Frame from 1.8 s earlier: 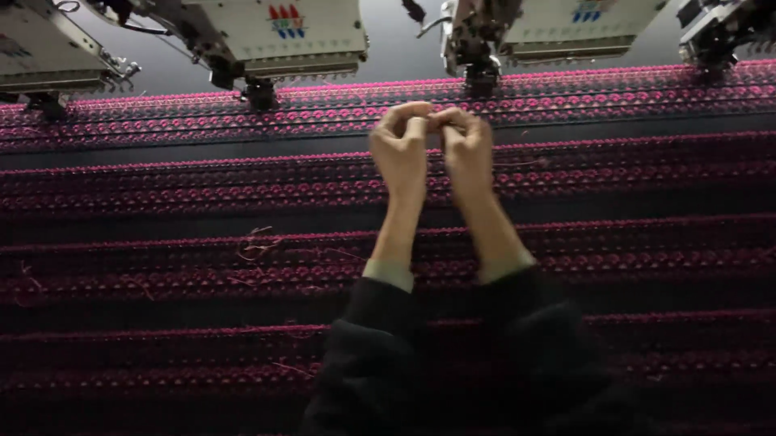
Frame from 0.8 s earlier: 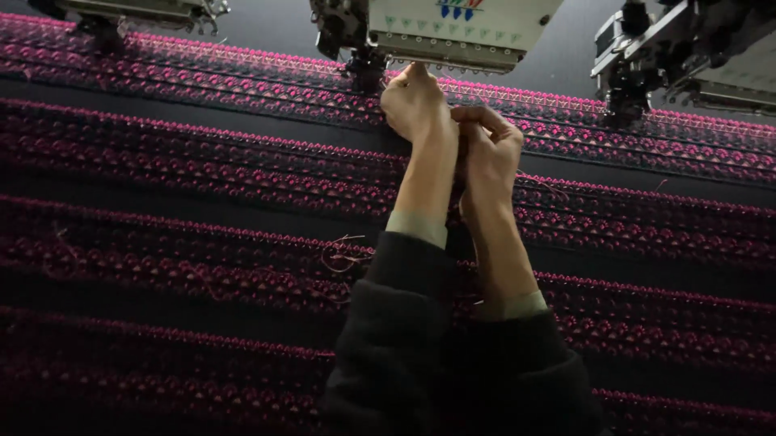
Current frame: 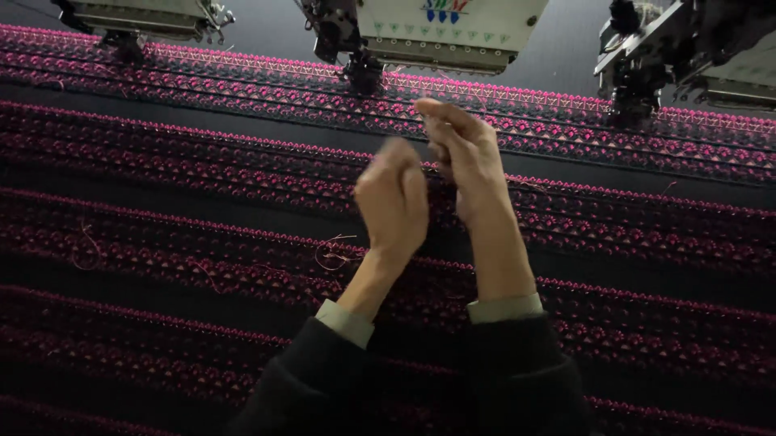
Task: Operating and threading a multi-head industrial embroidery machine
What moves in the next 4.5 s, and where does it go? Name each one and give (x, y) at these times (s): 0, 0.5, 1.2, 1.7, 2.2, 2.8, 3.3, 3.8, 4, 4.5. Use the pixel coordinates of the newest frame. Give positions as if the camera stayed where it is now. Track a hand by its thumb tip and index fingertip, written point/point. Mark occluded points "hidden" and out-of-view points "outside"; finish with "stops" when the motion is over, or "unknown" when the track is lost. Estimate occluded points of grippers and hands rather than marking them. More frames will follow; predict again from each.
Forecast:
thin strand of embroidery thread: (415, 121) (412, 124) (386, 166) (446, 327) outside outside outside hidden hidden hidden
left hand: (411, 162)/(415, 172) (423, 55)/(442, 64) (363, 142)/(359, 115) (443, 307)/(462, 335) outside outside outside outside outside outside
right hand: (431, 124)/(417, 111) (412, 155)/(391, 153) (405, 159)/(391, 165) (483, 342)/(466, 345) outside outside outside outside outside outside

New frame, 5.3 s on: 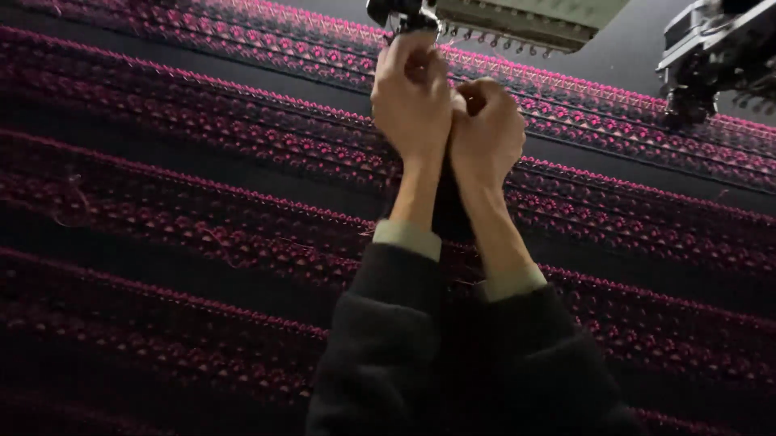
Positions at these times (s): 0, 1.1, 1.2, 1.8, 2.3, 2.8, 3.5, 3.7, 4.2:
left hand: (430, 62)/(435, 42) (436, 35)/(431, 34) (434, 63)/(433, 67) (417, 64)/(432, 56) (425, 77)/(440, 47) (424, 67)/(445, 48) (424, 71)/(445, 44) (436, 72)/(443, 43) (420, 67)/(439, 44)
right hand: (461, 101)/(456, 96) (456, 97)/(450, 96) (456, 93)/(452, 94) (465, 68)/(460, 40) (470, 73)/(460, 42) (455, 84)/(442, 36) (456, 78)/(442, 31) (459, 86)/(439, 31) (459, 105)/(437, 76)

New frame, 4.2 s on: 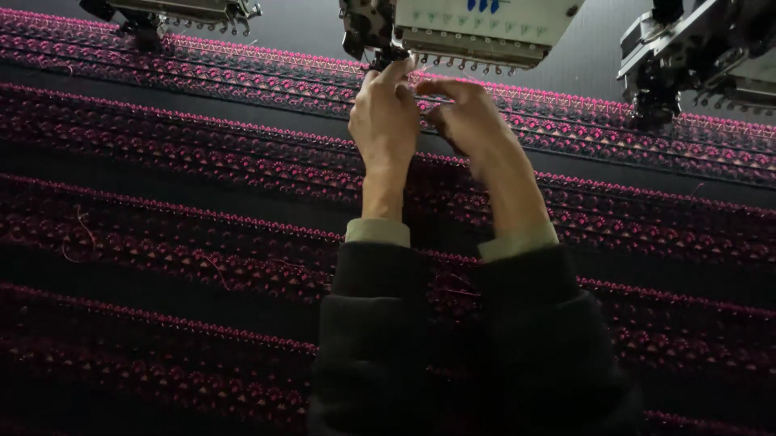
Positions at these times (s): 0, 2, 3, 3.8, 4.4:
right hand: (433, 114)/(411, 90) (453, 51)/(446, 62) (617, 6)/(605, 21) (419, 72)/(420, 71) (414, 62)/(418, 64)

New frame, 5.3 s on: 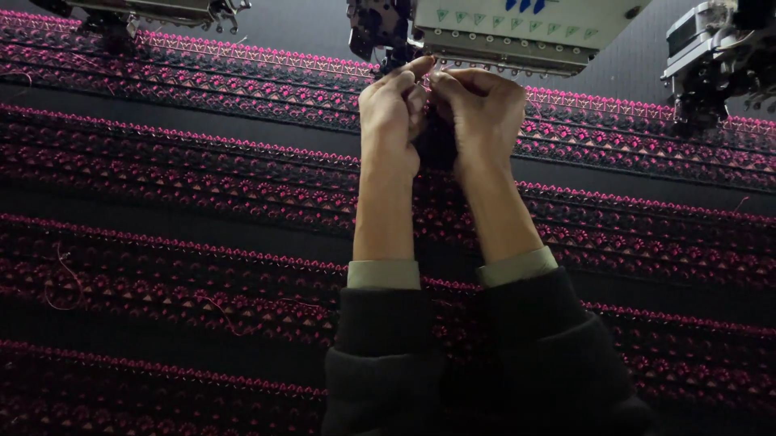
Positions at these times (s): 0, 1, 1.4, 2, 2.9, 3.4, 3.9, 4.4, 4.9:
left hand: (410, 77)/(430, 60) (408, 74)/(429, 57) (406, 72)/(415, 62) (389, 73)/(404, 54) (410, 68)/(418, 48) (416, 65)/(418, 45) (411, 63)/(413, 50) (317, 71)/(312, 65) (346, 44)/(348, 22)
right hand: (432, 76)/(432, 78) (428, 72)/(427, 77) (431, 74)/(425, 77) (428, 75)/(422, 78) (430, 73)/(424, 82) (434, 73)/(426, 75) (428, 64)/(425, 85) (410, 95)/(418, 94) (425, 101)/(424, 76)

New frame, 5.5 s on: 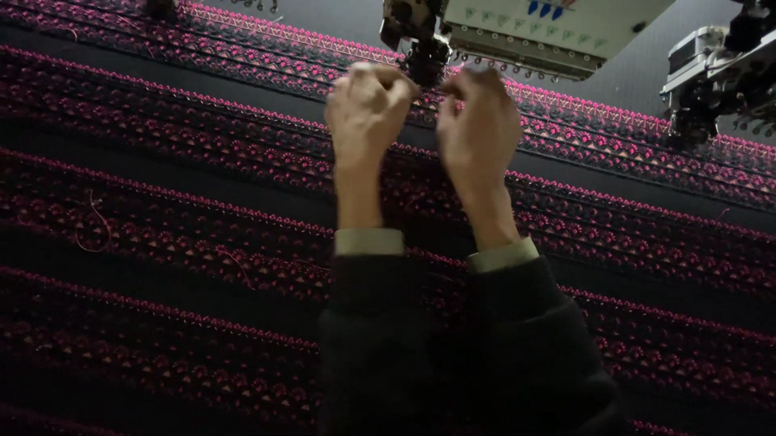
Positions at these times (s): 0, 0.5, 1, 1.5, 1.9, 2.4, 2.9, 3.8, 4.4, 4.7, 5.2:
left hand: (401, 82)/(415, 85) (464, 145)/(487, 148) (455, 148)/(475, 145) (436, 79)/(443, 75) (465, 89)/(454, 76) (441, 76)/(450, 77) (415, 154)/(420, 151) outside outside outside unknown
right hand: (453, 94)/(446, 88) (488, 67)/(470, 69) (494, 59)/(466, 32) (510, 106)/(494, 90) (514, 102)/(504, 88) (514, 101)/(499, 82) (474, 104)/(442, 104) outside outside outside outside

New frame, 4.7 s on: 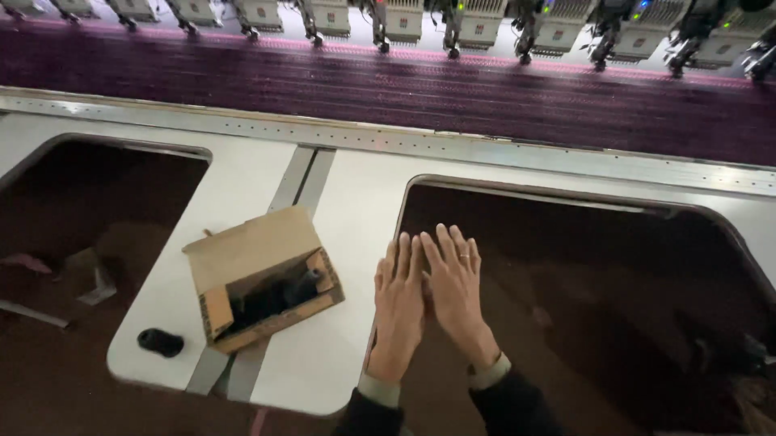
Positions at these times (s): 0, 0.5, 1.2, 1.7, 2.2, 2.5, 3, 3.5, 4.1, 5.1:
left hand: (419, 282)/(421, 237) (402, 382)/(407, 333) outside/(330, 386) outside/(308, 414) (296, 426)/(287, 393) (283, 408)/(277, 380) (284, 390)/(274, 367) (280, 386)/(271, 358) (250, 433)/(228, 381) (118, 367)/(95, 309)
right hand: (419, 274)/(423, 237) (410, 373)/(412, 324) (352, 432)/(345, 375) outside/(322, 401) (317, 421)/(299, 381) (320, 404)/(298, 366) (297, 401)/(293, 371) (311, 394)/(296, 352) (283, 432)/(248, 377) (96, 376)/(89, 315)

